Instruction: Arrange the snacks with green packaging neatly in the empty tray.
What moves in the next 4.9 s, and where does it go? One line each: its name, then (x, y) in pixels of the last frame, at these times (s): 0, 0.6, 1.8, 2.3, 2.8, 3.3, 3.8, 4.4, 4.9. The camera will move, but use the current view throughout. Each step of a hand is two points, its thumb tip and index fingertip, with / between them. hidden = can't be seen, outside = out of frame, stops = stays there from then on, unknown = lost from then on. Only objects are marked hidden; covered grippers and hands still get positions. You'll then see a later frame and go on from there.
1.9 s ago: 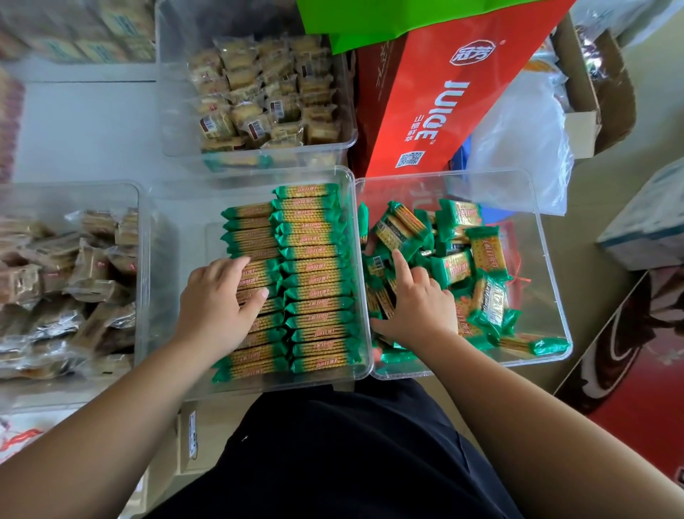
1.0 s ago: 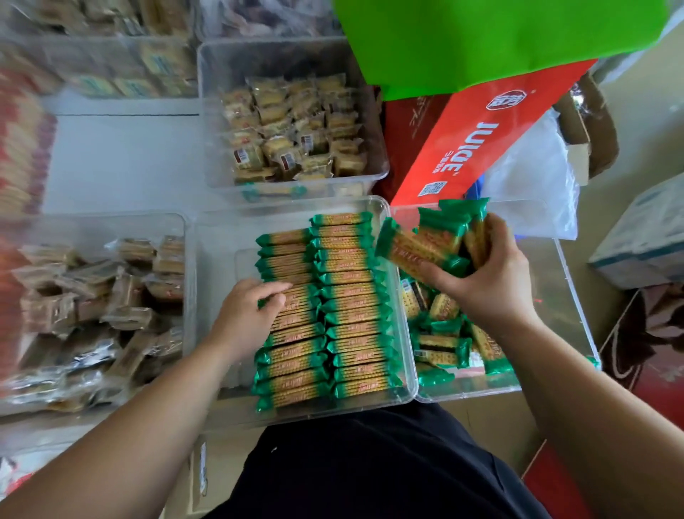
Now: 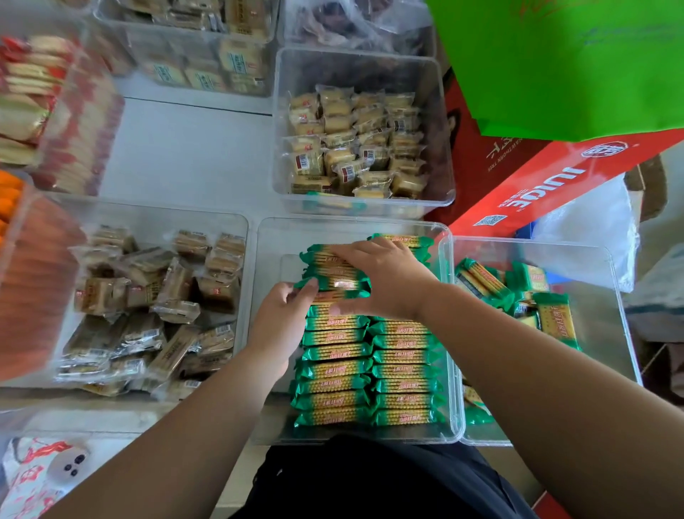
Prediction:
bunch of green cracker packets: (481, 280) (481, 280) (481, 280) (481, 280) (481, 280) (481, 280) (481, 280) (459, 278) (459, 287)
left hand: (312, 277)/(311, 290) (327, 273)/(316, 272) (325, 268)/(324, 286) (319, 273)/(310, 281) (329, 272)/(313, 240) (323, 253)/(323, 253) (337, 270)/(328, 250) stops
right hand: (328, 302)/(331, 244) (344, 278)/(341, 241) (334, 295)/(350, 289) (356, 295)/(363, 277) (345, 279)/(346, 244) (491, 275)/(524, 267) (464, 307)/(488, 282) (440, 289)/(447, 261) (437, 325)/(437, 282)

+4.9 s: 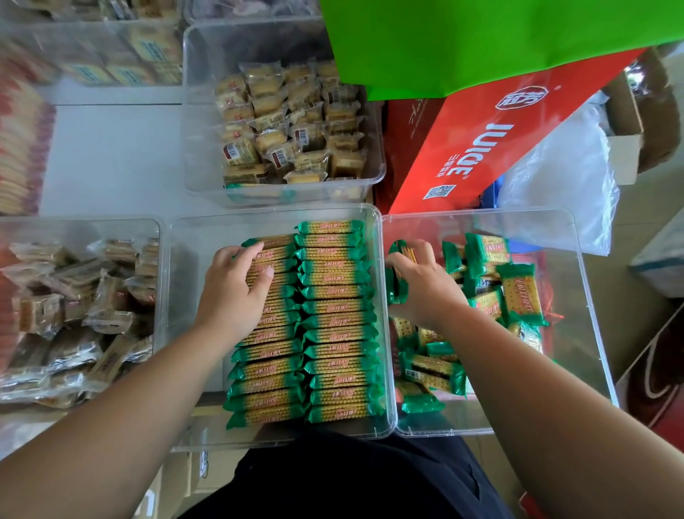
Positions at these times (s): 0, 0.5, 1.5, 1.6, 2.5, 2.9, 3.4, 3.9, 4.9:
bunch of green cracker packets: (403, 270) (405, 269) (258, 223) (249, 229) (243, 239) (237, 234) (231, 236) (231, 240) (259, 235)
green cracker packet: hidden hidden hidden hidden (264, 258) (268, 249) (288, 265) (277, 274) (322, 238)
left hand: (268, 265)/(258, 242) (260, 264)/(256, 241) (258, 255)/(260, 249) (258, 253)/(242, 242) (245, 234)/(233, 231) (240, 229)/(225, 225) (252, 237)/(232, 228) (251, 244)/(228, 234) (260, 233)/(235, 235)
right hand: (386, 311)/(385, 265) (385, 300)/(404, 291) (287, 252)/(282, 188) (274, 254)/(266, 201) (279, 269)/(277, 249) (280, 259)/(278, 237) (301, 277)/(303, 255) (287, 280)/(281, 243) (341, 253)/(341, 231)

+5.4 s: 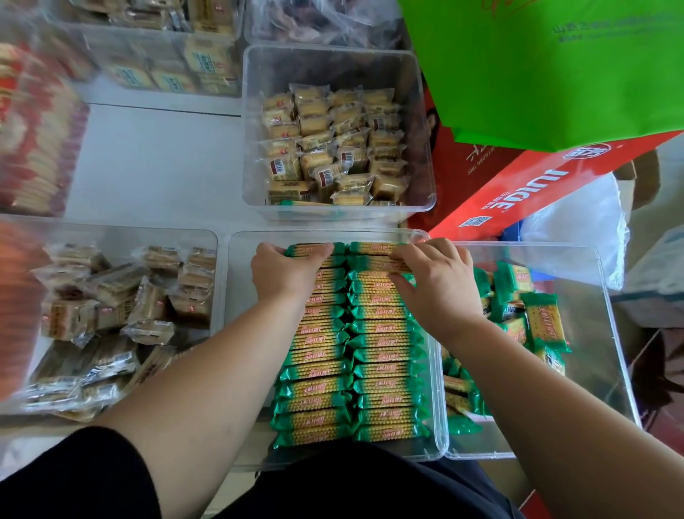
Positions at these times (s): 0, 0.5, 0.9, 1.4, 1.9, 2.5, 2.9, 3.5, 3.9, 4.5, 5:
green cracker packet: (379, 263) (378, 244) (383, 244) (398, 252) stops
bunch of green cracker packets: hidden hidden hidden hidden (508, 335) (504, 336) (502, 338) (462, 355) (431, 363) (434, 365) (494, 354)
green cracker packet: hidden hidden hidden hidden hidden (529, 403) (534, 403) (526, 384) (492, 387) (528, 344) (525, 357)
left hand: (330, 238)/(289, 253) (323, 273)/(295, 259) (356, 285)/(351, 240) (399, 284)/(390, 246) (478, 343)/(457, 315) (518, 346)/(470, 328) (512, 353)/(485, 342) (474, 367)/(460, 341) (446, 372)/(425, 347) (448, 373)/(433, 354) (563, 346)/(495, 323)
right hand: (394, 277)/(399, 259) (395, 249)/(403, 239) (399, 250)/(409, 234) (513, 318)/(539, 284) (499, 343)/(514, 304) (522, 372)/(521, 341) (532, 411)/(513, 360) (518, 379)/(531, 377) (481, 378)/(494, 374) (533, 330)/(519, 338) (537, 336)/(518, 331)

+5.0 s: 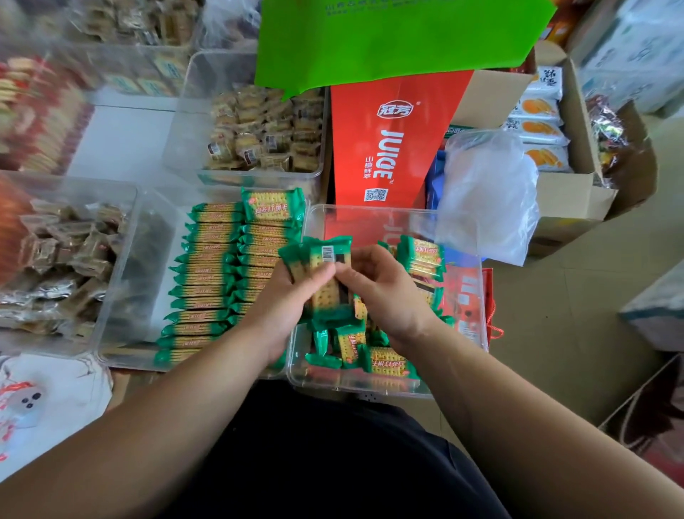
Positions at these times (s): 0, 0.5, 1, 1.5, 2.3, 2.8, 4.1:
bunch of green cracker packets: (305, 276) (215, 297) (219, 295) (221, 297) (233, 255) (269, 230) (257, 225)
green cracker packet: (330, 280) (240, 300) (246, 298) (245, 299) (252, 269) hidden (255, 242)
bunch of green cracker packets: hidden (353, 308) (336, 316) (343, 311) (357, 284) (345, 251) (254, 256)
left hand: (345, 264)/(331, 260) (245, 299)/(227, 280) (253, 296)/(231, 278) (249, 298)/(230, 279) (259, 276)/(225, 221) (269, 258)/(297, 199) (251, 249)/(246, 205)
right hand: (341, 262)/(338, 263) (347, 336)/(348, 319) (345, 305)/(338, 298) (320, 335)/(336, 301) (354, 305)/(376, 265) (350, 263)/(376, 242) (267, 278)/(273, 246)

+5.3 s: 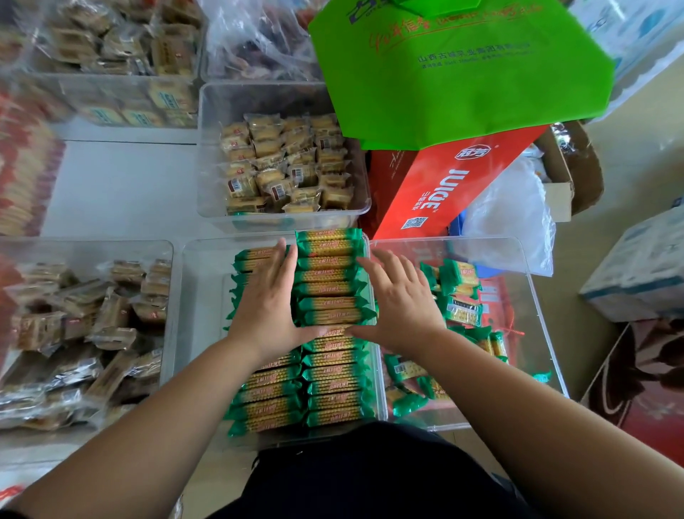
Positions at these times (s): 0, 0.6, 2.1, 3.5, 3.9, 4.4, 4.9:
bunch of green cracker packets: (460, 278) (460, 278) (418, 290) (415, 313) (437, 286) (331, 349) (329, 341)
left hand: (331, 326)/(291, 243) (340, 325)/(310, 237) (329, 325)/(291, 263) (329, 326)/(302, 302) (332, 323)/(305, 303) (304, 320)/(299, 302) (328, 360)/(308, 318)
right hand: (345, 330)/(363, 258) (404, 259)/(412, 236) (425, 307)/(425, 287) (418, 330)/(413, 295) (418, 311)/(443, 278) (335, 388)/(329, 322) (328, 375)/(337, 295)

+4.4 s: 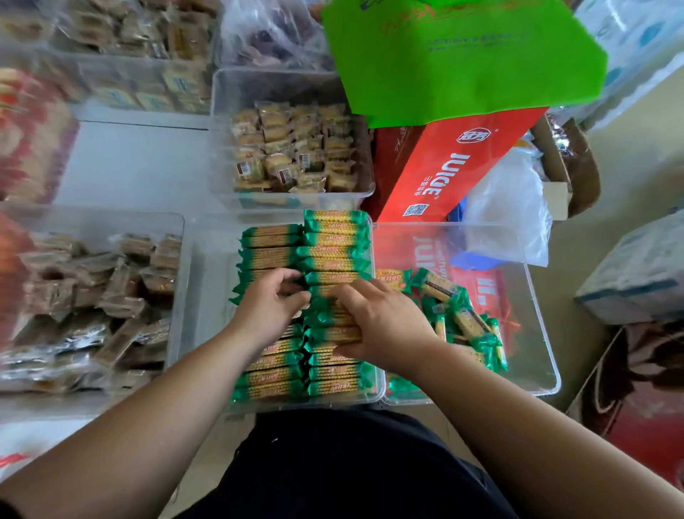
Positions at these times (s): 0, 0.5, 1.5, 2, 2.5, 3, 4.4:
bunch of green cracker packets: (427, 332) (427, 332) (427, 332) (427, 337) (406, 337) (403, 342) (339, 359)
left hand: (308, 293)/(304, 277) (330, 330)/(312, 291) (324, 324)/(297, 309) (325, 370)/(311, 331) (321, 348)/(305, 317) (324, 344)/(301, 324) (334, 388)/(305, 307)
right hand: (336, 356)/(333, 293) (329, 346)/(340, 271) (414, 333)/(455, 315) (438, 321)/(451, 323) (392, 339)/(411, 335) (391, 342)/(420, 326) (360, 380)/(364, 338)

